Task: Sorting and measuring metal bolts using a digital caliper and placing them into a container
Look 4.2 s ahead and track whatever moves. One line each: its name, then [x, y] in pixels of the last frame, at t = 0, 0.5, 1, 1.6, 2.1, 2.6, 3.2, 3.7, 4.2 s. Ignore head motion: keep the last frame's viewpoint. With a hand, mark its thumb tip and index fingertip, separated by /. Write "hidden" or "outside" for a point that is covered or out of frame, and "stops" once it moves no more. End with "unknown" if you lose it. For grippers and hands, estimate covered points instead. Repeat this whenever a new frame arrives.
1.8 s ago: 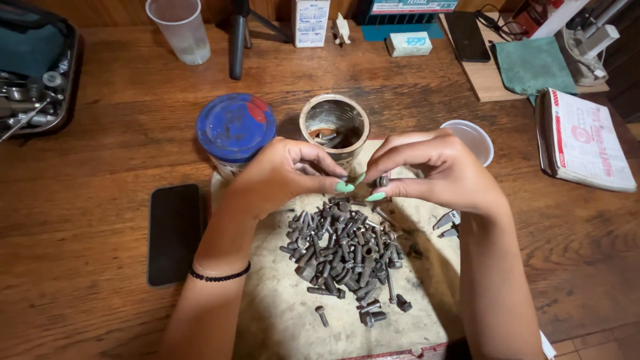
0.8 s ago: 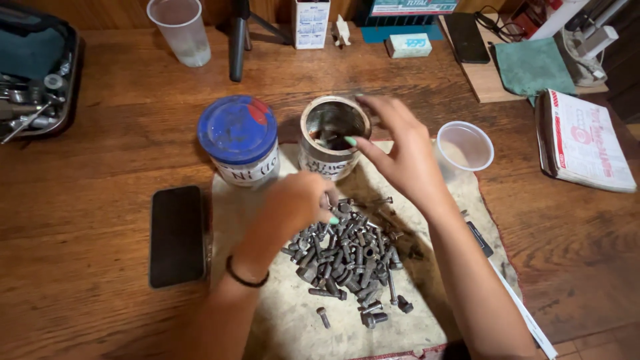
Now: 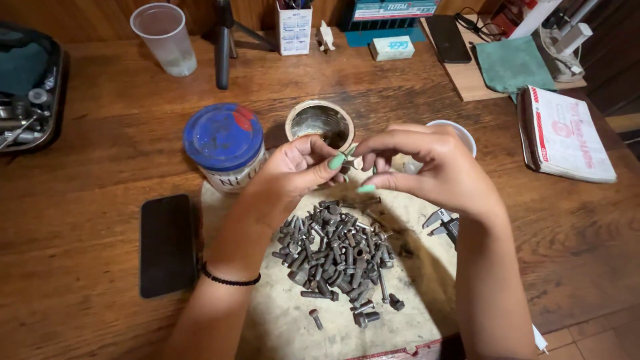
digital caliper: [449, 229] [449, 229] [449, 229] [462, 242] [464, 240] [490, 243] [482, 252] [476, 252] [471, 251]
silver hex bolt: [353, 162] [351, 170] [370, 185] [430, 228] [418, 202] [411, 216] [413, 235] [409, 235] [406, 236]
left hand: [341, 161]/[341, 156] [340, 162]/[337, 157] [362, 196]/[373, 179] [428, 231]/[435, 226] [418, 209]/[421, 201] [414, 226]/[415, 218] [409, 242]/[413, 236] [406, 243]/[406, 239] [400, 247]/[401, 240]
right hand: [362, 185]/[358, 158] [355, 180]/[358, 166] [384, 192]/[375, 176] [466, 266]/[488, 255] [474, 278]/[490, 259] [487, 277]/[491, 277] [475, 286]/[498, 292] [469, 282]/[493, 287] [462, 280]/[491, 288]

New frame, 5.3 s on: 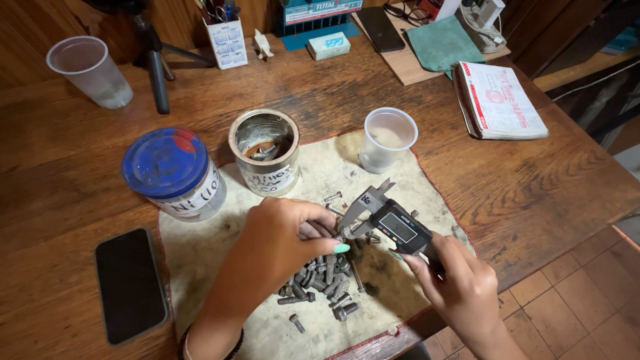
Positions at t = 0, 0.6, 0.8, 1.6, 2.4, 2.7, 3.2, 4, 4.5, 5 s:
digital caliper: [404, 230] [401, 233] [409, 230] [396, 231] [391, 236] [390, 234] [389, 233] [385, 235] [416, 226] [415, 226]
silver hex bolt: [341, 237] [344, 236] [353, 227] [351, 231] [351, 231] [351, 231] [351, 232] [352, 231] hidden hidden
left hand: [339, 247]/[339, 243] [336, 245]/[341, 230] [346, 230]/[348, 228] [343, 228]/[345, 231] [339, 230]/[341, 231] [339, 230]/[339, 233] [340, 232]/[338, 236] [342, 231]/[339, 235] [257, 149]/[263, 144] [306, 228]/[317, 212]
right hand: [409, 258]/[426, 244] [410, 261]/[428, 255] [414, 266]/[432, 251] [408, 264]/[424, 251] [405, 262]/[421, 253] [405, 261]/[424, 253] [405, 263]/[425, 252] [408, 265]/[426, 256] [442, 241]/[454, 249] [435, 243]/[456, 229]

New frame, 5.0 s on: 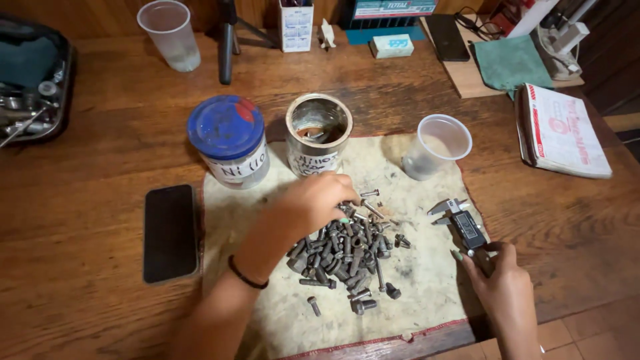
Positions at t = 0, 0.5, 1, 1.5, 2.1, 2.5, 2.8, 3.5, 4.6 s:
digital caliper: [469, 232] [467, 218] stops
steel bolt: hidden hidden hidden hidden [344, 154] [348, 147] [330, 111] hidden hidden
slim silver bolt: hidden hidden hidden hidden [368, 220] [381, 169] [357, 113] hidden hidden
left hand: [341, 218]/[355, 205] [342, 113]/[350, 101] [342, 185]/[341, 189] [344, 183]/[345, 191] [354, 163]/[365, 152] [354, 161]/[371, 141] [326, 121]/[337, 97] [318, 197]/[313, 200] [316, 162]/[312, 134]
right hand: [466, 262]/[491, 253] [443, 250]/[446, 229] [363, 212]/[361, 202] [376, 190]/[367, 178] [379, 217]/[375, 206] [379, 182]/[385, 165] [354, 120]/[365, 100] [345, 208]/[346, 201] [359, 114]/[362, 94]

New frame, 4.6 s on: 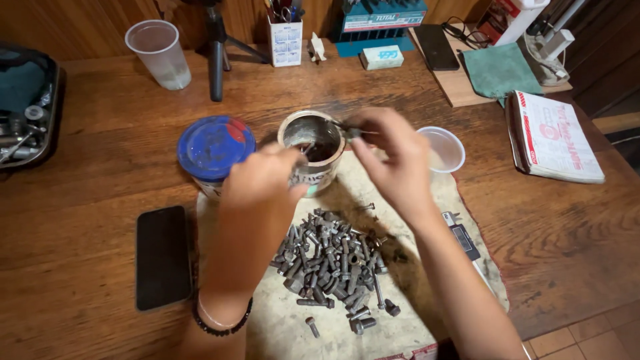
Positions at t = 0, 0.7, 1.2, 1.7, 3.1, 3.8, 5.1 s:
small steel bolt: hidden [332, 215] [328, 184] hidden hidden hidden hidden
small silver bolt: [367, 207] [367, 207] [345, 173] [324, 138] hidden hidden hidden
left hand: [308, 186]/[303, 160] [325, 214]/[322, 219] [336, 188]/[342, 170] [323, 245]/[315, 233] [324, 166]/[330, 146] [330, 230]/[332, 229] [331, 257]/[331, 236]
right hand: [350, 139]/[352, 120] [376, 172]/[373, 161] [378, 217]/[367, 212] [329, 145]/[329, 130] [349, 187]/[337, 175] [370, 205]/[365, 192] [355, 256]/[368, 231]

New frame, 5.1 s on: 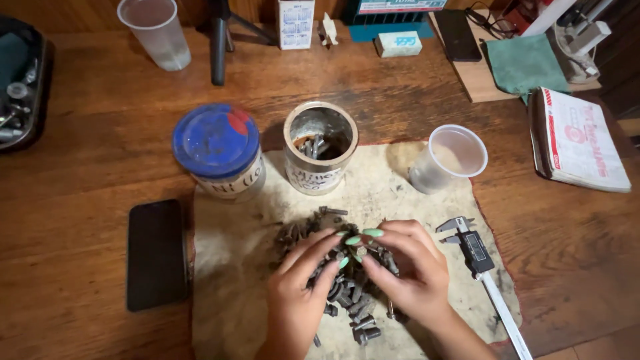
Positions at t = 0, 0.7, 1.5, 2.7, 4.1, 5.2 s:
digital caliper: [478, 256] [478, 256] [478, 256] [482, 254] [416, 276] [416, 279]
pale-headed hex bolt: [361, 251] [359, 260] [411, 232] hidden hidden hidden
steel hex bolt: [340, 250] [340, 256] [344, 251] [340, 237] [360, 272] [365, 279]
left hand: [336, 259]/[337, 237] [337, 260]/[339, 244] [354, 264]/[335, 246] [343, 250]/[353, 241] [349, 266]/[351, 262] [354, 272]/[352, 271]
right hand: [363, 261]/[378, 235] [361, 268]/[371, 244] [413, 243]/[452, 211] [472, 299]/[507, 279] [417, 301]/[436, 292] [412, 302]/[437, 298]

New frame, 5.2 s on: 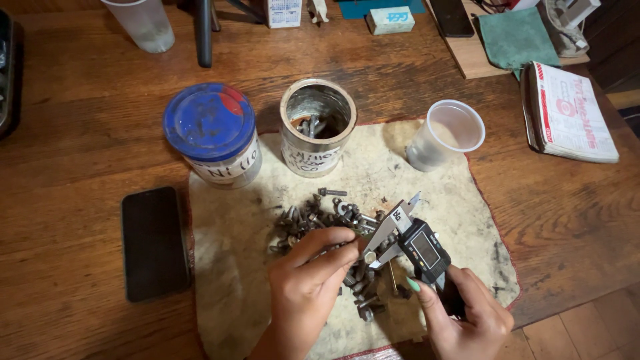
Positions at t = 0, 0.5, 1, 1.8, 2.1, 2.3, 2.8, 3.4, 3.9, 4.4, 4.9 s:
digital caliper: [426, 252] [427, 252] [468, 231] [477, 238] stops
short gray bolt: hidden hidden hidden hidden [340, 234] [328, 135] hidden hidden hidden hidden hidden
thick dark bolt: [371, 311] [371, 311] [371, 311] [371, 311] [371, 311] [371, 311] [388, 294] [311, 116] hidden hidden hidden
long thin bolt: [392, 277] [392, 277] [392, 277] [392, 277] [392, 277] [392, 277] [392, 277] [392, 277] [389, 273] [397, 269] [398, 300]
left hand: [357, 251]/[355, 250] [358, 250]/[357, 251] [309, 120]/[324, 113] [343, 291]/[349, 284] [342, 260]/[331, 246] [328, 144]/[325, 139] [313, 97]/[310, 95] [322, 249]/[334, 244] [325, 285]/[333, 258] [346, 276]/[360, 248] [377, 291]/[407, 284]
right hand: [415, 279]/[439, 273] [417, 278]/[442, 270] [469, 257]/[501, 241] [460, 255]/[505, 243] [459, 262]/[510, 240] [414, 296]/[414, 276] [392, 308]/[386, 289] [325, 113]/[313, 91] [395, 300]/[383, 282] [402, 303]/[408, 282] [470, 265]/[487, 235]

